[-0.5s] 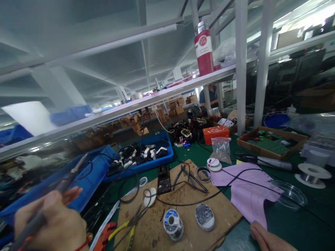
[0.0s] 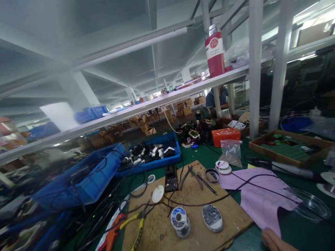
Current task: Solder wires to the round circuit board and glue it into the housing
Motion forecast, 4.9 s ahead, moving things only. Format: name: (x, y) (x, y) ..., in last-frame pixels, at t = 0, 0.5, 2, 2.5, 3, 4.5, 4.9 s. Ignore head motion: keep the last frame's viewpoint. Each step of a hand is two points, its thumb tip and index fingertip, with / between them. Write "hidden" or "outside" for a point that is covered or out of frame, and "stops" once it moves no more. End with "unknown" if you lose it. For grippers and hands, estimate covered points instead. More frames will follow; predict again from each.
black and red soldering iron: hidden outside outside hidden hidden (190, 245) (191, 246)
round circuit board: (212, 217) (212, 217) (212, 217) (212, 217) (211, 227) stops

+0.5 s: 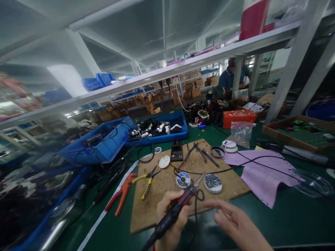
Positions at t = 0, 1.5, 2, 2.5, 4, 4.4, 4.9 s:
black and red soldering iron: (173, 215) (155, 249) hidden hidden (193, 199) stops
round circuit board: (213, 183) (213, 183) (213, 183) (212, 190) stops
left hand: (188, 206)/(185, 197) outside unknown
right hand: (214, 218)/(205, 211) outside (226, 194)/(226, 177) (219, 201)/(205, 180) (225, 187)/(228, 189) (223, 187)/(226, 190) (222, 186)/(226, 189)

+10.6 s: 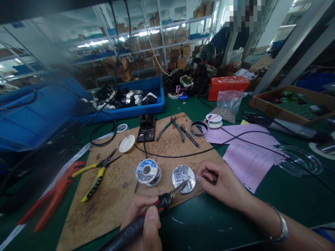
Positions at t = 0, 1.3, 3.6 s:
white round plastic housing: (127, 144) (127, 144) (116, 150)
right hand: (199, 176)/(200, 182) (199, 178)/(200, 183) (119, 144)/(124, 139)

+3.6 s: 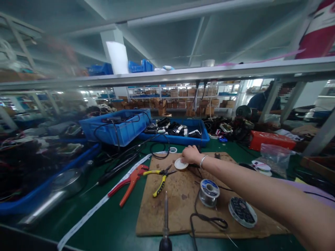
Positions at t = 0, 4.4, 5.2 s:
black and red soldering iron: hidden (218, 217) (256, 204)
white round plastic housing: (181, 164) outside (291, 216)
right hand: (181, 160)/(184, 157) outside/(326, 173) (270, 211)/(269, 207)

